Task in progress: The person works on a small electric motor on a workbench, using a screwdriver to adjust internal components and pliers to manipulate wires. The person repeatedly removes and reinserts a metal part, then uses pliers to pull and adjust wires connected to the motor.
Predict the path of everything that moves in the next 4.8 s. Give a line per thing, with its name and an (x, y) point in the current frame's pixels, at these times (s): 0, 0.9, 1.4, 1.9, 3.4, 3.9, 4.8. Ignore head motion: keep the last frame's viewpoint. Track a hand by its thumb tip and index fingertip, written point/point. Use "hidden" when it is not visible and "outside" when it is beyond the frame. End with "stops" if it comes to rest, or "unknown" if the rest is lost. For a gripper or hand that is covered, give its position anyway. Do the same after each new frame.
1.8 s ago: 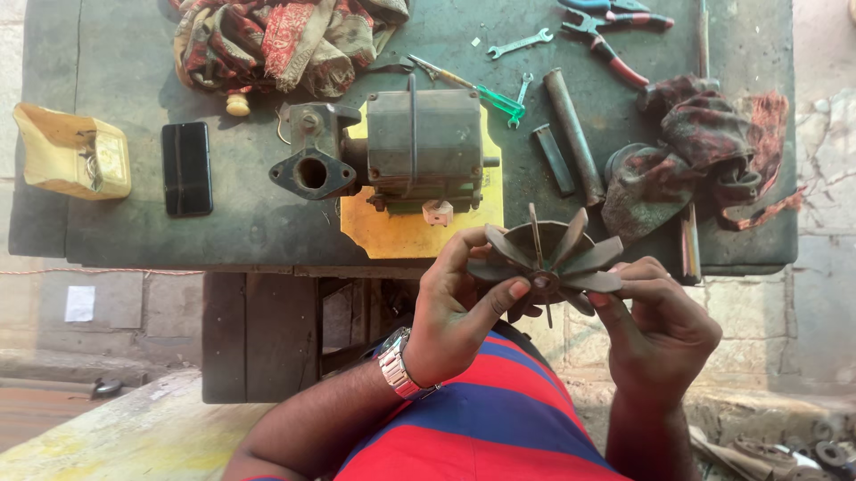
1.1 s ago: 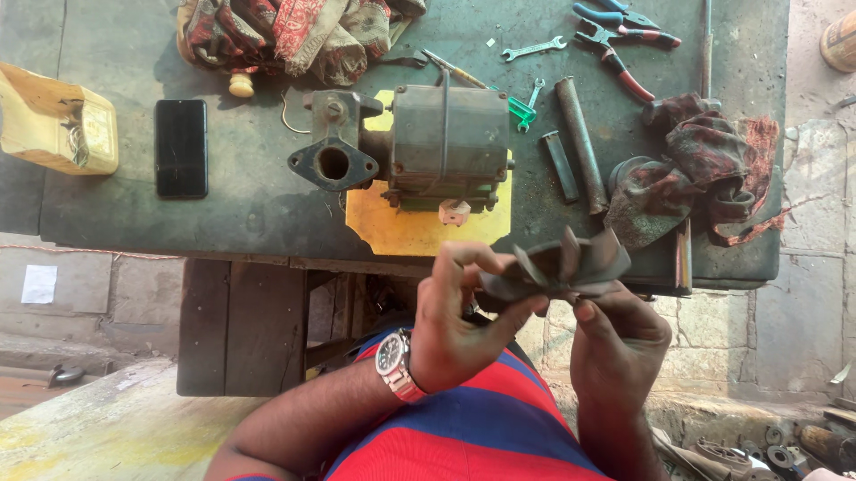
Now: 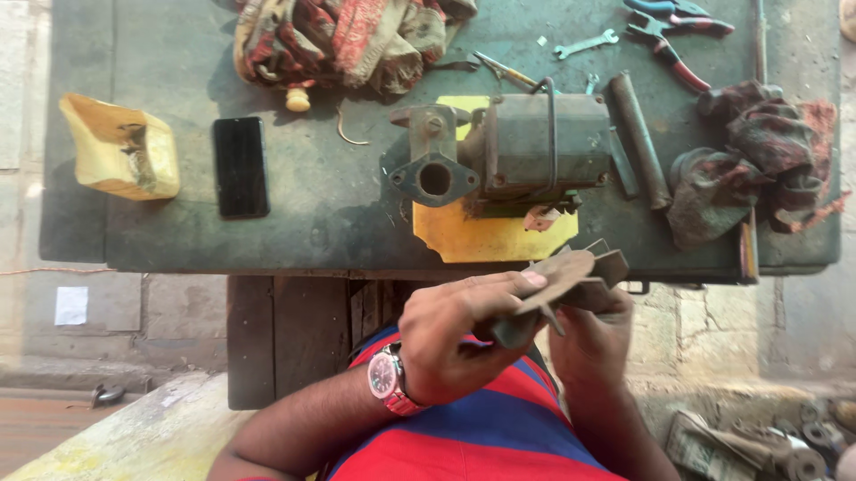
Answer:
dark fan impeller: (552, 290) (654, 277) (648, 241) (622, 251) (641, 212) (596, 194) (603, 187)
electric pump motor: (522, 147) (522, 147) (522, 147) (522, 147) (522, 147) (522, 147) (491, 138)
thin bent white wire: hidden hidden (674, 278) (757, 297) hidden hidden hidden
left hand: (539, 321)/(516, 295) (671, 304)/(682, 291) (627, 260)/(592, 208) (590, 248)/(586, 203) (649, 260)/(632, 207) (399, 139)/(362, 111) (438, 77)/(422, 77)
right hand: (562, 297)/(559, 277) (637, 278)/(610, 248) (711, 289)/(689, 277) (809, 313)/(795, 307) (609, 262)/(644, 173) (583, 209)/(608, 151) (555, 172)/(549, 169)

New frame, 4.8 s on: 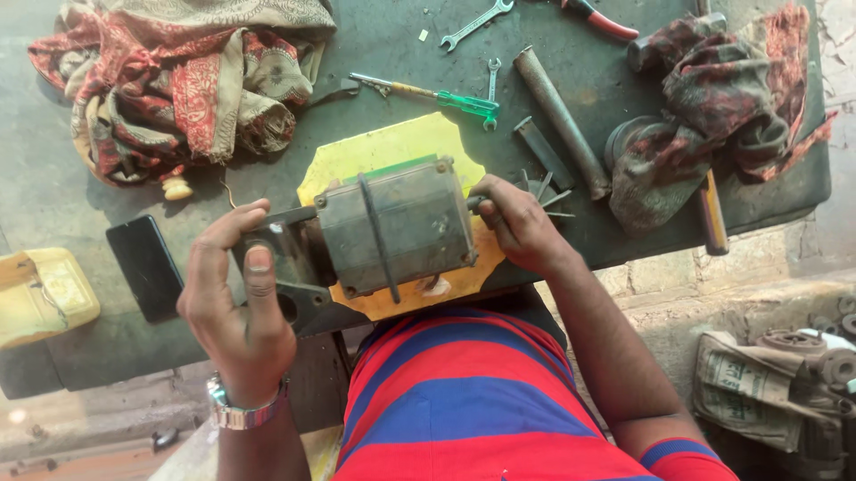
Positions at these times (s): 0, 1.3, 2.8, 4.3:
dark fan impeller: (540, 203) (525, 205) (523, 193) (486, 187)
left hand: (260, 240)/(257, 219) (276, 226)/(241, 206) (285, 215)/(262, 208) (273, 218)/(253, 215)
right hand: (481, 201)/(476, 195) (530, 237)/(532, 173) (531, 206)/(517, 171) (500, 202)/(490, 172)

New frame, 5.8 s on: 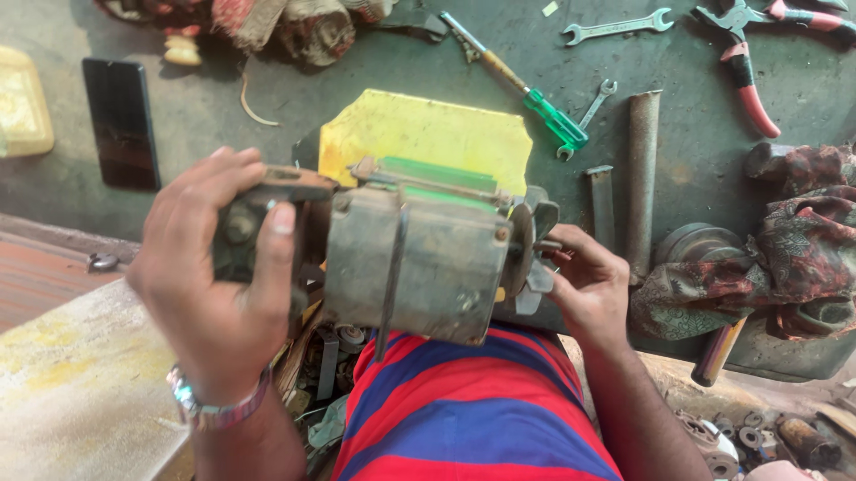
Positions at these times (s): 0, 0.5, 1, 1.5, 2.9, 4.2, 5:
short flat metal bar: (602, 207) (602, 207) (602, 207) (602, 207) (602, 213) (612, 266) (600, 273)
left hand: (280, 201)/(254, 182) (276, 195)/(254, 173) (277, 212)/(242, 193) (280, 207)/(251, 180) (292, 236)/(263, 202) (281, 230)/(270, 195) (283, 220)/(270, 188)
right hand: (535, 270)/(542, 237) (531, 278)/(538, 242) (529, 283)/(532, 246) (530, 284)/(530, 246) (590, 234)/(623, 203) (615, 265)/(607, 244) (603, 271)/(598, 247)

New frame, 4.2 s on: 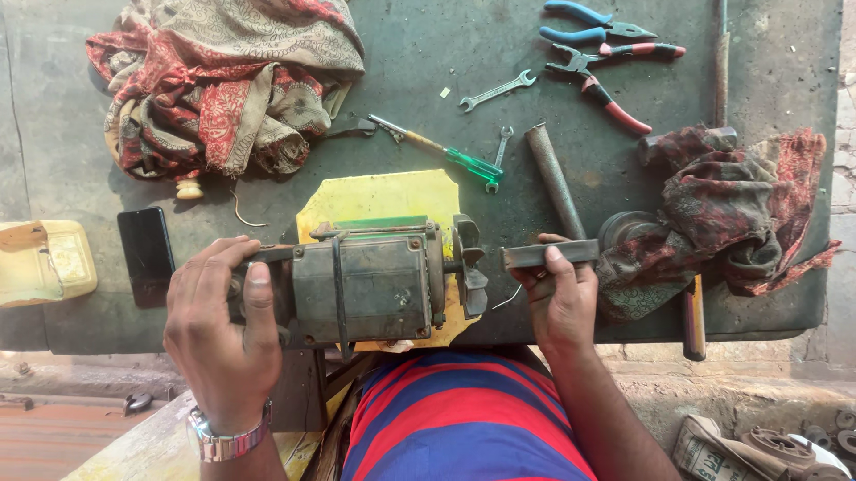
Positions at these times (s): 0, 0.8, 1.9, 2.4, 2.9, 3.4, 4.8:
electric pump motor: (341, 287) (343, 280) (343, 276) (343, 276) (338, 276) (340, 273) (343, 264)
short flat metal bar: (550, 254) (540, 262) (538, 262) (534, 265) (530, 265) (553, 260) (612, 260)
left hand: (260, 264)/(252, 248) (260, 257)/(252, 244) (260, 256)/(252, 239) (271, 253)/(256, 236) (270, 252)/(252, 237) (272, 249)/(256, 232) (269, 253)/(258, 227)
right hand: (552, 251)/(543, 239) (541, 259)/(534, 242) (542, 256)/(530, 247) (534, 259)/(518, 249) (529, 265)/(513, 255) (549, 253)/(532, 250) (615, 252)/(591, 239)

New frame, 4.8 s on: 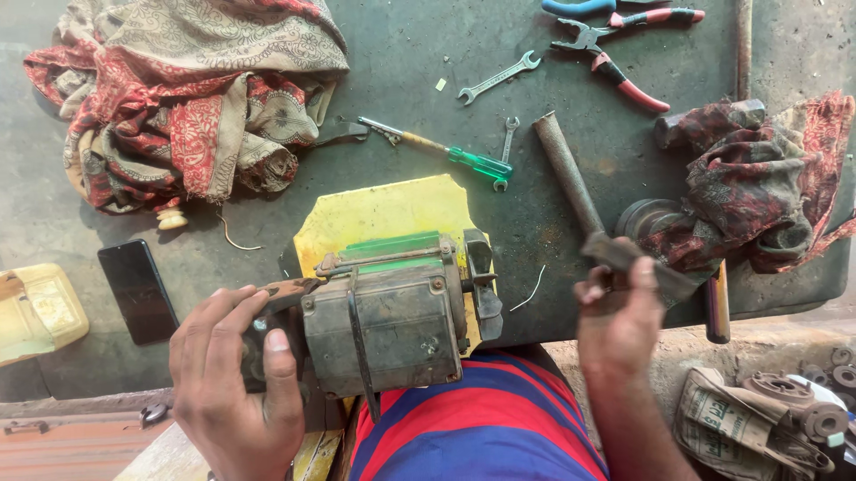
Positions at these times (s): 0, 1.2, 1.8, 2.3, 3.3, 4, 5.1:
electric pump motor: (358, 327) (362, 328) (362, 318) (367, 310) (375, 310) (372, 315) (377, 309)
short flat metal bar: (639, 269) (649, 266) (553, 282) (595, 273) (659, 248) (612, 257) (607, 261)
left hand: (276, 333)/(258, 300) (282, 331)/(262, 297) (287, 319)/(265, 291) (291, 311)/(266, 284) (299, 308)/(272, 283) stops
right hand: (644, 264)/(615, 247) (639, 264)/(632, 251) (552, 277)/(535, 272) (593, 268)/(573, 266) (667, 251)/(638, 234) (607, 254)/(586, 251) (597, 261)/(578, 258)

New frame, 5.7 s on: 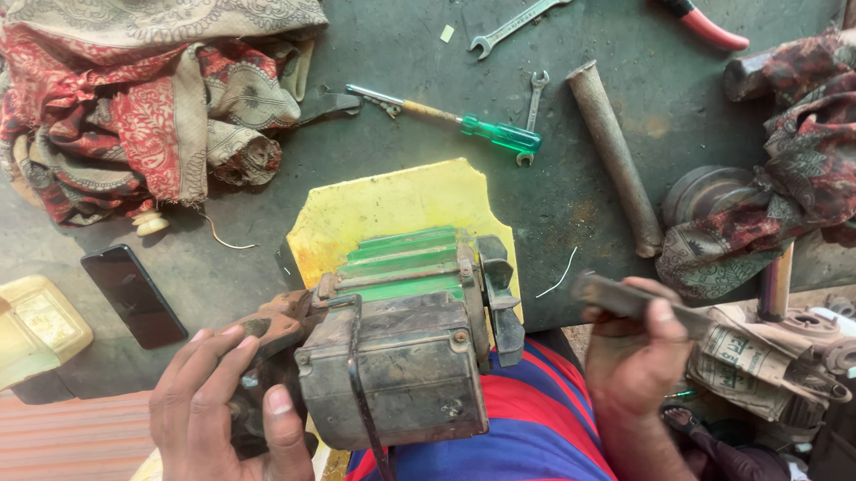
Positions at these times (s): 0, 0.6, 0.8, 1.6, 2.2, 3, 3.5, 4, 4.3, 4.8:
short flat metal bar: (642, 306) (630, 295) (614, 303) (666, 291) (599, 302) (668, 294) (596, 306) (693, 299) (623, 297) (590, 234)
left hand: (276, 381)/(244, 345) (280, 380)/(246, 345) (280, 379)/(249, 346) (348, 404)/(250, 345) (353, 400)/(252, 339) (352, 404)/(253, 343) (353, 403)/(254, 340) (350, 404)/(252, 345) (352, 404)/(254, 344) (325, 380)/(255, 341)
right hand: (658, 305)/(628, 285) (638, 301)/(607, 286) (629, 304)/(598, 284) (680, 293)/(640, 273) (602, 293)/(575, 286) (656, 291)/(615, 281) (610, 295)/(574, 282) (673, 298)/(624, 277) (623, 299)/(587, 286) (582, 235)/(592, 226)

